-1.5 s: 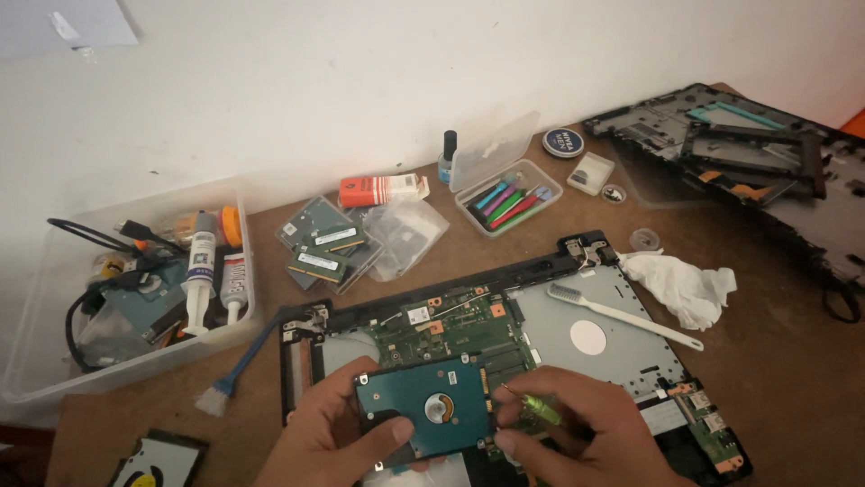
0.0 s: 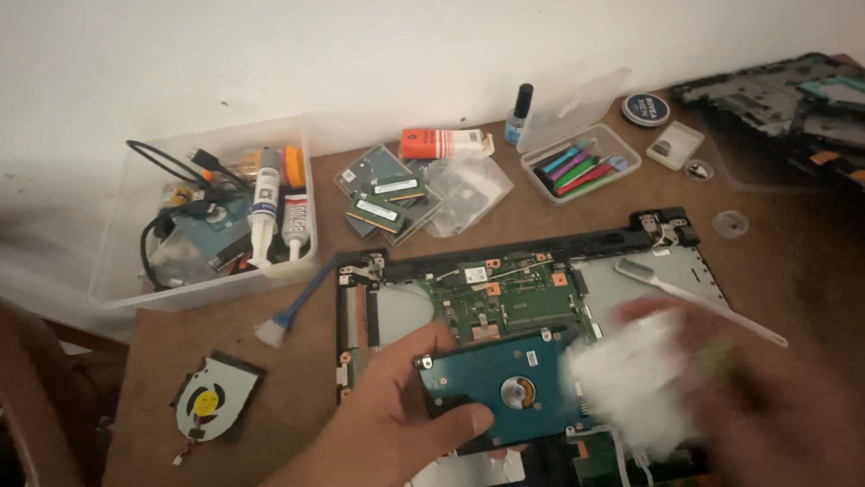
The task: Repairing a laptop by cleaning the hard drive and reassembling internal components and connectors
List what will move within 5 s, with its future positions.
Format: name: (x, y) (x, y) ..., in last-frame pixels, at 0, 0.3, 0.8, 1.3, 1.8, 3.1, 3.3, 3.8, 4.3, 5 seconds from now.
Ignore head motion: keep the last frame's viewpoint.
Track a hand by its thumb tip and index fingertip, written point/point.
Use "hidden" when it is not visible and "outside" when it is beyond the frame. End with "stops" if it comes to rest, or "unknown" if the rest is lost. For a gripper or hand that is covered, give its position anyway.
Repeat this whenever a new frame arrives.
teal and silver Toshiba hard drive: (500, 394) (501, 405) (494, 414) (494, 417) (500, 389) (535, 416) (532, 419) (538, 408) (507, 385) (483, 340)
crumpled white tissue: (632, 381) (558, 404) (584, 407) (565, 404) (625, 373) (553, 412) (560, 368) (540, 399) (570, 376) (568, 331)
green precision screwdriver: (714, 357) (631, 386) (690, 370) (646, 374) (693, 342) (600, 433) (620, 383) (595, 428) (563, 486) (594, 439)
left hand: (489, 400)/(463, 379) (489, 408)/(466, 381) (488, 419)/(455, 391) (489, 421)/(447, 405) (481, 388)/(469, 360) (507, 421)/(509, 412) (500, 405)/(517, 389) (463, 363)/(505, 404) (445, 341)/(492, 329) (416, 313)/(471, 310)
right hand: (666, 349)/(614, 333) (587, 388)/(599, 366) (615, 390)/(636, 373) (579, 387)/(587, 373) (645, 348)/(660, 334) (562, 424)/(566, 395) (571, 364)/(597, 359) (521, 457)/(501, 414) (542, 453)/(525, 390) (566, 412)/(538, 359)

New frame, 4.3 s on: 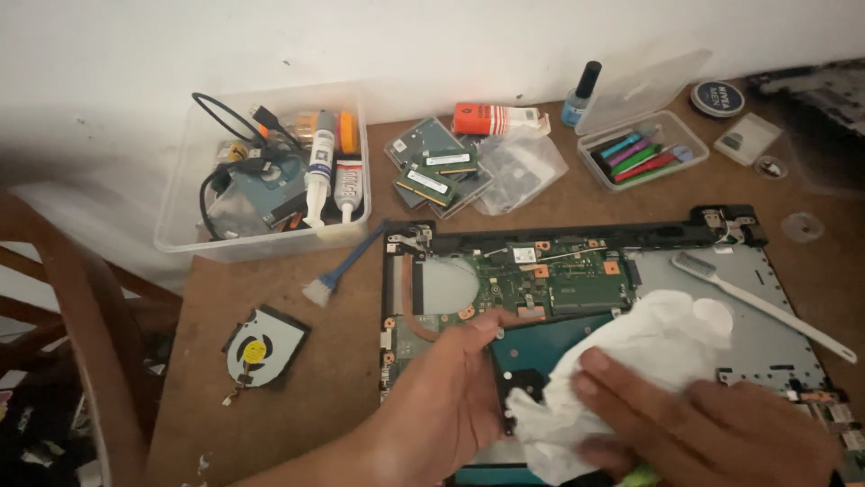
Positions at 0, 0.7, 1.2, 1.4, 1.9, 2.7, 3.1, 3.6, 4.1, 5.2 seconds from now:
teal and silver Toshiba hard drive: (557, 372) (531, 325) (499, 297) (494, 289) (483, 325) (534, 375) (530, 392) (544, 396) (546, 401) (542, 393)
crumpled white tissue: (624, 369) (621, 325) (633, 359) (633, 359) (633, 359) (531, 412) (555, 384) (560, 397) (589, 389) (530, 467)
green precision screwdriver: (639, 476) (666, 437) (746, 346) (739, 295) (735, 303) (728, 318) stops
left hand: (497, 322)/(545, 315) (467, 292)/(520, 294) (435, 269)/(482, 254) (427, 260)/(478, 248) (438, 271)/(498, 285) (498, 325)/(561, 306) (537, 342)/(583, 323) (505, 339)/(576, 329) stops
right hand: (589, 443)/(579, 378) (613, 406)/(592, 349) (710, 369)/(697, 296) (750, 305)/(740, 294) (684, 349)/(699, 302) (573, 412)/(552, 368) (586, 409)/(567, 409) (604, 423)/(588, 384) (630, 442)/(589, 363) outside/(534, 466)

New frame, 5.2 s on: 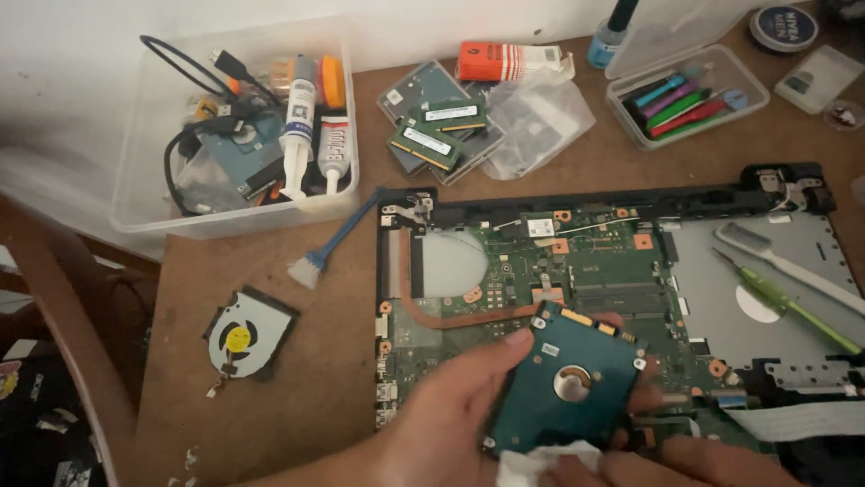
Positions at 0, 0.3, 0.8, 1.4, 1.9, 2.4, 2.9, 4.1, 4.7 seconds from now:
teal and silver Toshiba hard drive: (566, 395) (570, 397) (576, 407) (569, 444) (580, 446) (539, 382) (516, 378) (551, 399) (533, 382)
crumpled white tissue: (547, 464) (563, 434) (551, 433) (580, 409) (618, 373) (750, 294) (774, 332) (513, 476) (608, 412)
left hand: (530, 330)/(613, 324) (535, 338)/(601, 334) (538, 348)/(603, 345) (550, 359)/(623, 358) (550, 376)/(622, 392) (504, 312)/(577, 291) (493, 312)/(564, 269) (493, 293)/(590, 304) (482, 281)/(593, 304)
right hand: outside/(552, 467) (629, 482)/(584, 421) (607, 482)/(577, 412) (615, 429)/(603, 397) (668, 432)/(650, 395) (796, 318)/(815, 241) (750, 337)/(768, 320) outside/(519, 446) (597, 472)/(556, 401)

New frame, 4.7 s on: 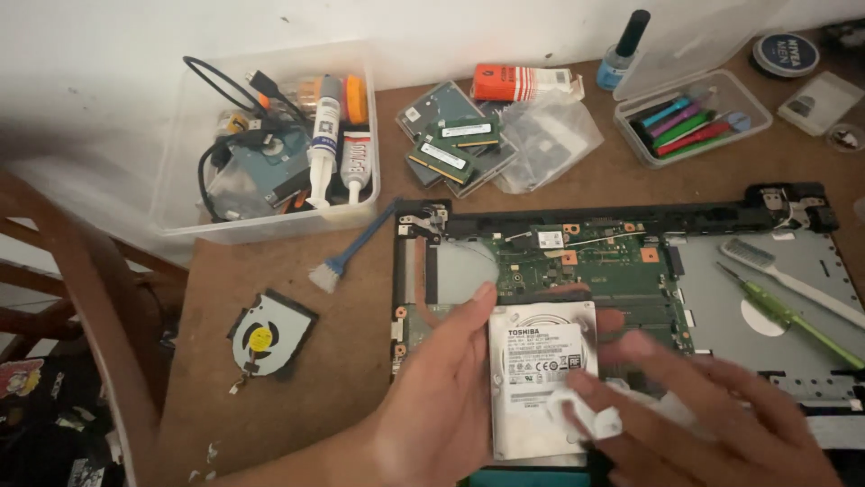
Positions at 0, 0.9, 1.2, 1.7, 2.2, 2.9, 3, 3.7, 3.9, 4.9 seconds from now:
teal and silver Toshiba hard drive: (543, 383) (542, 385) (554, 401) (556, 398) (566, 430) (562, 442) (558, 438) (536, 414) (542, 407) (536, 383)
crumpled white tissue: (615, 413) (579, 438) (525, 469) (557, 397) (579, 363) (578, 373) (611, 372) (585, 427) (604, 366) (577, 435)
left hand: (496, 287)/(601, 310) (490, 286)/(596, 312) (503, 294)/(603, 320) (506, 304)/(600, 316) (514, 303)/(626, 341) (529, 314)/(631, 350) (527, 316)/(627, 351) (509, 306)/(597, 361) (506, 295)/(603, 328) (505, 283)/(575, 304)
right hand: (604, 473)/(565, 402) outside/(555, 431) outside/(535, 429) (564, 437)/(530, 383) (587, 423)/(560, 371) (599, 438)/(574, 385) (628, 423)/(596, 379) (596, 472)/(573, 388) (613, 452)/(587, 368) outside/(556, 423)

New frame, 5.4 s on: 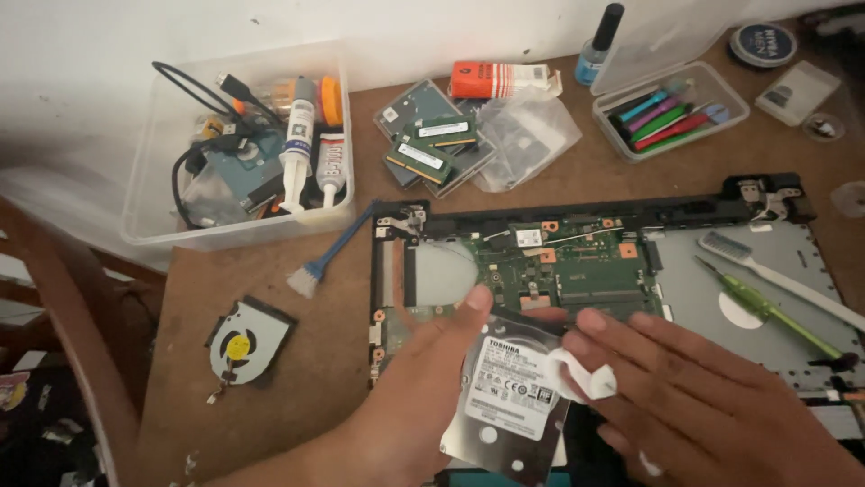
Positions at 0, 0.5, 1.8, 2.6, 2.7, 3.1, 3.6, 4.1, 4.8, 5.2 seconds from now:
teal and silver Toshiba hard drive: (511, 395) (505, 399) (507, 406) (508, 408) (509, 412) (505, 405) (508, 420) (496, 419) (510, 385) (514, 331)
crumpled white tissue: (584, 377) (566, 419) (573, 381) (564, 389) (555, 408) (590, 365) (561, 411) (530, 460) (549, 429) (534, 420)
left hand: (481, 285)/(536, 323) (478, 293)/(550, 320) (484, 298)/(557, 335) (486, 299)/(559, 332) (489, 298)/(562, 331) (501, 318)/(555, 330) (519, 344)/(528, 347) (511, 326)/(539, 326) (523, 277)/(530, 315) (530, 212)/(564, 275)
right hand: (606, 451)/(568, 375) (589, 471)/(559, 394) (577, 465)/(539, 398) outside/(481, 446) outside/(484, 443) (586, 448)/(556, 375) outside/(527, 443) (548, 485)/(516, 445) (584, 475)/(525, 413) (569, 458)/(523, 405)

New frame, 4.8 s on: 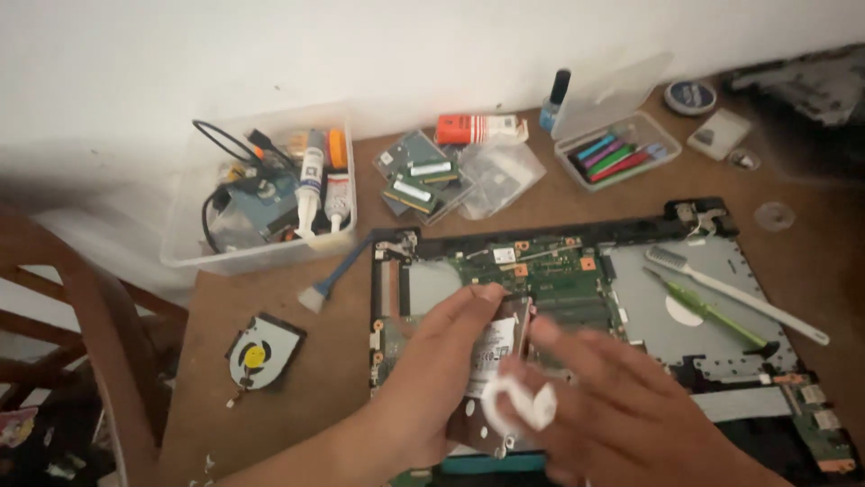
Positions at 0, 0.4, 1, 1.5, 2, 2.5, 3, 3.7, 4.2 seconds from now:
teal and silver Toshiba hard drive: (491, 375) (491, 327) (498, 318) (527, 319) (546, 339) (554, 337) (560, 361) (578, 363) (622, 363)
crumpled white tissue: (520, 405) (511, 402) (519, 312) (539, 302) (700, 263) (717, 351) (733, 384) (759, 396) (793, 426)
left hand: (498, 286)/(505, 316) (498, 231)/(529, 281) (487, 232)/(581, 266) (524, 249)/(555, 253) (539, 285)/(541, 262) (554, 304)/(565, 265) (562, 312)/(592, 282) (583, 327)/(596, 286) (599, 357)/(615, 321)
right hand: (550, 441)/(501, 392) (541, 434)/(501, 390) (530, 382)/(503, 309) (538, 377)/(523, 294) (712, 246)/(690, 262) (657, 359)/(645, 320) (648, 381)/(652, 347) (673, 392)/(672, 351) (685, 398)/(677, 339)

